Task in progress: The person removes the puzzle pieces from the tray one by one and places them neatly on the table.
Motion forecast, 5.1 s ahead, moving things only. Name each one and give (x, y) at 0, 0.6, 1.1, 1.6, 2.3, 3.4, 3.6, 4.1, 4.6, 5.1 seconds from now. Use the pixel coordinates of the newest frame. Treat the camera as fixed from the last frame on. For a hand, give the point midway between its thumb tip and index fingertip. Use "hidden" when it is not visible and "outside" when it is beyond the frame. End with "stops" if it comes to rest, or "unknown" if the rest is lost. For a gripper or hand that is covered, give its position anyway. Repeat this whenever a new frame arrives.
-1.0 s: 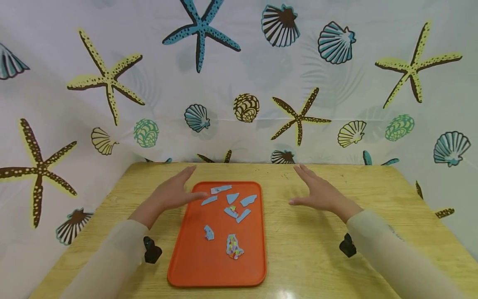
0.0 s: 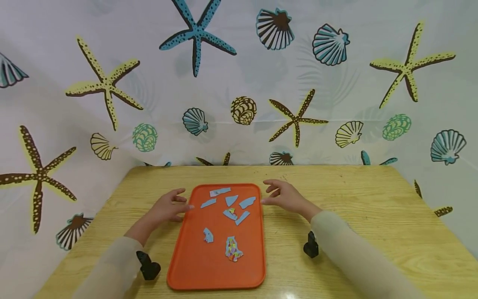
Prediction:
light blue notched puzzle piece: (247, 202) (247, 202) (247, 202) (247, 202) (246, 202) (247, 200) (248, 198) (254, 193) (266, 186) (278, 179)
right hand: (248, 187) (238, 193) (236, 196) (236, 196) (236, 196) (238, 195) (239, 194) (245, 189) (255, 184) (265, 178)

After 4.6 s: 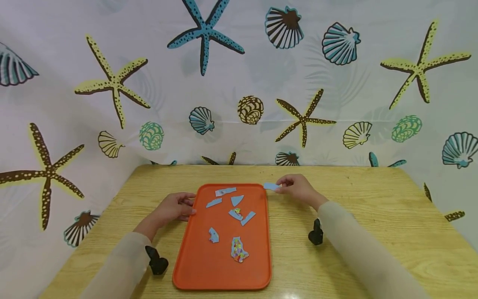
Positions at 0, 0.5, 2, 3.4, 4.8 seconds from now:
light blue notched puzzle piece: (272, 187) (284, 180) stops
right hand: (261, 184) (271, 178) (273, 177) (272, 177) (265, 178)

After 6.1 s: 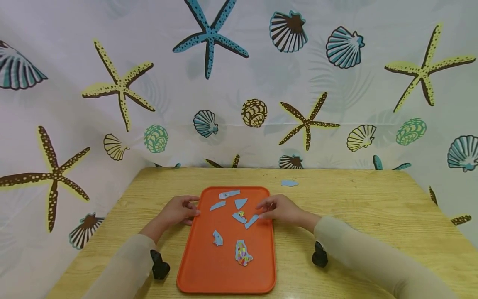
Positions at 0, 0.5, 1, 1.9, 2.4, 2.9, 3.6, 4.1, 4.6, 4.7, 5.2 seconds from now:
light blue narrow strip puzzle piece: (252, 221) (252, 221) (252, 221) (251, 222) (252, 221) (252, 219) (259, 210) (272, 201) (286, 193) (288, 192) (290, 192)
right hand: (244, 206) (242, 208) (240, 211) (240, 212) (241, 212) (241, 210) (249, 202) (259, 196) (272, 188) (273, 187) (276, 187)

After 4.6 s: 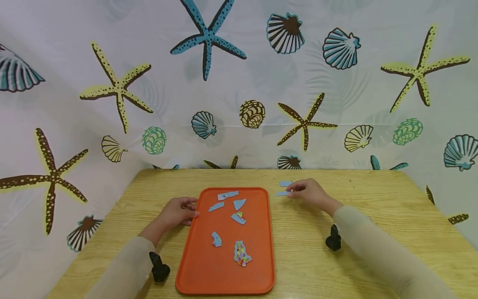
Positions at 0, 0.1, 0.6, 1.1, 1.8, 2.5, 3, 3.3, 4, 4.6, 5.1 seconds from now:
right hand: (270, 189) (272, 188) (274, 188) (274, 185) (273, 185) (274, 185) (274, 185) (274, 184) (266, 185) (250, 191) (237, 190)

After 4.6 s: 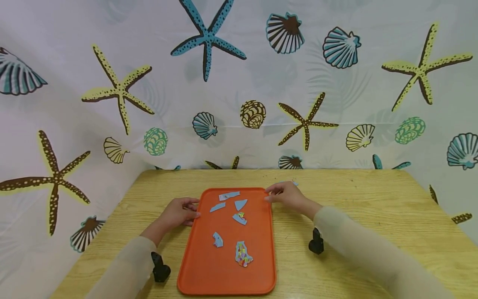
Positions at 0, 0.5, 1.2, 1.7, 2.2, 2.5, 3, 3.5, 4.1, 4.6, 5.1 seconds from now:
light blue triangular puzzle piece: (240, 204) (240, 204) (240, 204) (240, 205) (240, 204) (240, 205) (240, 204) (240, 204) (242, 200) (251, 195) (263, 195)
right hand: (251, 191) (239, 190) (230, 194) (228, 197) (227, 198) (227, 199) (227, 198) (227, 197) (229, 194) (237, 191) (249, 191)

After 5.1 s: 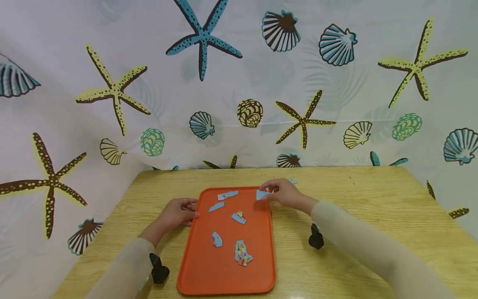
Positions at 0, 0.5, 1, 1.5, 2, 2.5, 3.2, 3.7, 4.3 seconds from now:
light blue triangular puzzle piece: (261, 194) (273, 196) (285, 194) stops
right hand: (247, 190) (258, 192) (268, 190) stops

